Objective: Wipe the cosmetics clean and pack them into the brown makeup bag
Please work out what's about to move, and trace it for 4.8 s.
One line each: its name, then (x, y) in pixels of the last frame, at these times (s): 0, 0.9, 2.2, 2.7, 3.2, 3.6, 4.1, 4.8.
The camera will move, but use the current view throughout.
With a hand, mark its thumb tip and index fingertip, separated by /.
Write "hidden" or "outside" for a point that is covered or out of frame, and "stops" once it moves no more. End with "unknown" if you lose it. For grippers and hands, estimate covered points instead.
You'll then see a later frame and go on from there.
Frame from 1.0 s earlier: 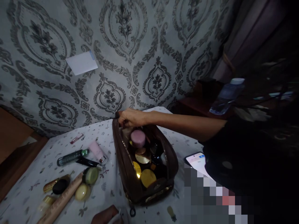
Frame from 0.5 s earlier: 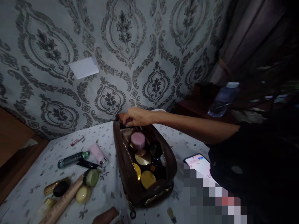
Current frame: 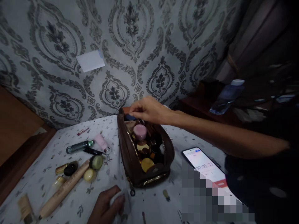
black cosmetic tube: (94, 152) (94, 152) (88, 156) (92, 155) (98, 153) (98, 158) (95, 165) (93, 168)
white wipe: hidden (79, 211) (66, 220) (67, 220) (67, 219) (68, 216) hidden hidden
right hand: (132, 115)/(132, 118) (89, 210)/(93, 213) (88, 174)/(88, 167) (93, 166)/(94, 163) (98, 165)/(98, 161) (96, 171)/(99, 166) (95, 181)/(97, 172) (98, 181)/(98, 172)

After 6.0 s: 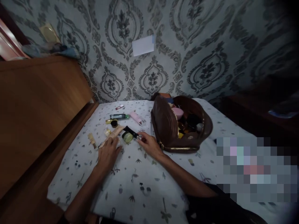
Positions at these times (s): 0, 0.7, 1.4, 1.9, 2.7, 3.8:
black cosmetic tube: (132, 133) (132, 133) (138, 145) (135, 145) (124, 129) (123, 129)
white wipe: hidden hidden (130, 148) (144, 156) hidden (131, 136)
left hand: (119, 146)/(118, 139) (117, 161)/(127, 153) (130, 151)/(134, 146) (139, 160)/(146, 153) (127, 141)/(130, 135) (130, 139)/(131, 134)
right hand: (137, 140)/(136, 135) (140, 140)/(140, 140) (147, 154)/(147, 154) (148, 158)/(148, 159) (132, 139)/(131, 137) (128, 121)/(127, 119)

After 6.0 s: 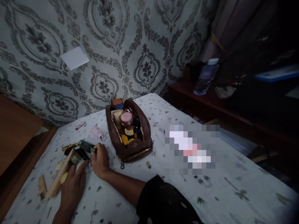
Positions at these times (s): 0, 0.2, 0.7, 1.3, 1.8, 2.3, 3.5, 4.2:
green bottle: (88, 147) (88, 146) (88, 148) (88, 148) (92, 150) (90, 163) (89, 168) (91, 171)
white wipe: hidden hidden hidden (92, 152) (92, 151) (88, 156) (95, 172) (87, 160)
left hand: (83, 170)/(86, 162) (84, 170)/(87, 161) (82, 170)/(85, 161) (91, 160)/(97, 151) (90, 153)/(97, 146) (84, 152)/(90, 149) (92, 185)/(98, 172) (82, 166)/(90, 157)
right hand: (93, 154)/(92, 150) (94, 153)/(93, 149) (95, 154)/(93, 151) (96, 154)/(96, 151) (95, 153)/(98, 151) (99, 165)/(103, 161) (101, 175)/(105, 169) (101, 175)/(104, 168)

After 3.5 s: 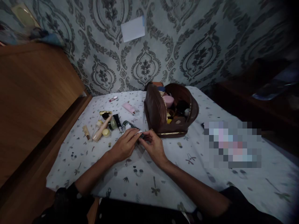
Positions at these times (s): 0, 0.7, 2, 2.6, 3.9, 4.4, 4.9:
green bottle: (133, 129) (135, 131) (137, 135) (131, 133) (129, 136) (128, 139) (128, 140)
white wipe: (139, 133) (125, 125) hidden hidden hidden (119, 140) (118, 140)
left hand: (133, 141)/(144, 132) (121, 127)/(128, 123) (138, 132)/(135, 133) (122, 123)/(121, 125) (125, 127)/(123, 131) (123, 129)/(121, 135) (124, 134)/(122, 138)
right hand: (139, 138)/(142, 135) (139, 138)/(141, 134) (139, 139)/(140, 136) (139, 137)/(140, 136) (137, 138)/(138, 136) (136, 145)/(134, 138) (134, 143)/(136, 139)

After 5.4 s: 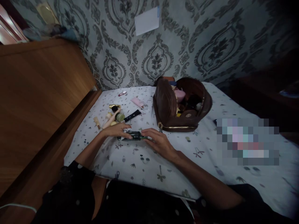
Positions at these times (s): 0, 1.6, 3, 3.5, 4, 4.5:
green bottle: (134, 135) (137, 137) (197, 77) (175, 89) (173, 92) (175, 93)
white wipe: (127, 131) (124, 126) (143, 130) (141, 131) stops
left hand: (133, 138)/(130, 136) (128, 129)/(129, 121) (152, 127)/(148, 131) (150, 128)/(146, 132) stops
right hand: (144, 139)/(140, 136) (133, 140)/(134, 134) (192, 79)/(196, 69) (177, 96)/(171, 91) (174, 96)/(168, 93) (174, 98)/(171, 96)

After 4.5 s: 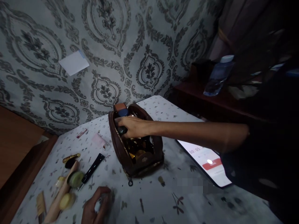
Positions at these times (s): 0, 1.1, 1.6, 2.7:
right hand: (122, 138)/(121, 133) (123, 129)/(116, 126) stops

